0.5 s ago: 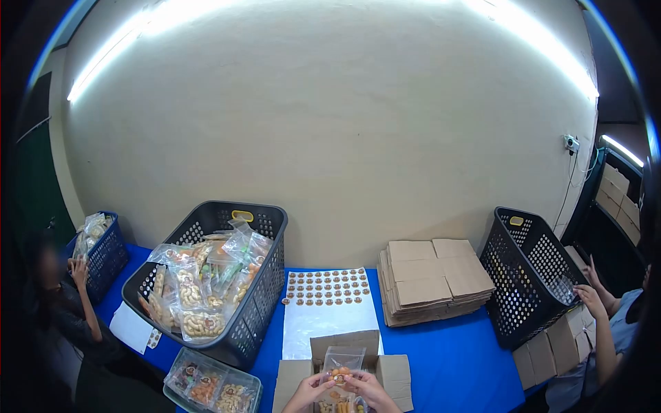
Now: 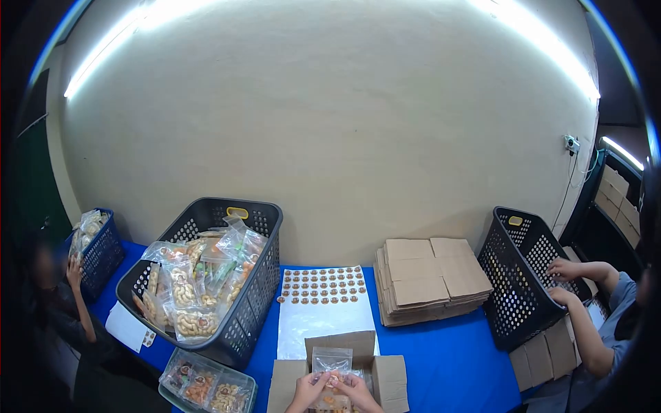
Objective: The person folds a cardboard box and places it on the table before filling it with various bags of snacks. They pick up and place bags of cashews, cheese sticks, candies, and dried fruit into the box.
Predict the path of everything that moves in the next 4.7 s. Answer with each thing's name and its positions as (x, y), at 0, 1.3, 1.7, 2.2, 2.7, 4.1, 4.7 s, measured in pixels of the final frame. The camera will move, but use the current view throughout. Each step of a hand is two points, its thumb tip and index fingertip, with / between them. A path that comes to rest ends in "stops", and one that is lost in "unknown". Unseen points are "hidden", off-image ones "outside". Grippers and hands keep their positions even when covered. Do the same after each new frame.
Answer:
clear zip bag of orange snacks: (332, 372) (341, 359) (338, 365) (332, 370) (328, 367) (331, 393) (317, 408)
left hand: (327, 374)/(328, 376) (335, 370)/(336, 366) (330, 372)/(334, 371) (329, 377)/(330, 373) (323, 373)/(324, 367) (316, 395)/(312, 388) (314, 402)/(310, 397)
right hand: (334, 381)/(332, 378) (342, 372)/(344, 366) (337, 378)/(341, 371) (332, 380)/(335, 372) (332, 380)/(333, 369) (345, 390)/(356, 367) (326, 400)/(326, 395)

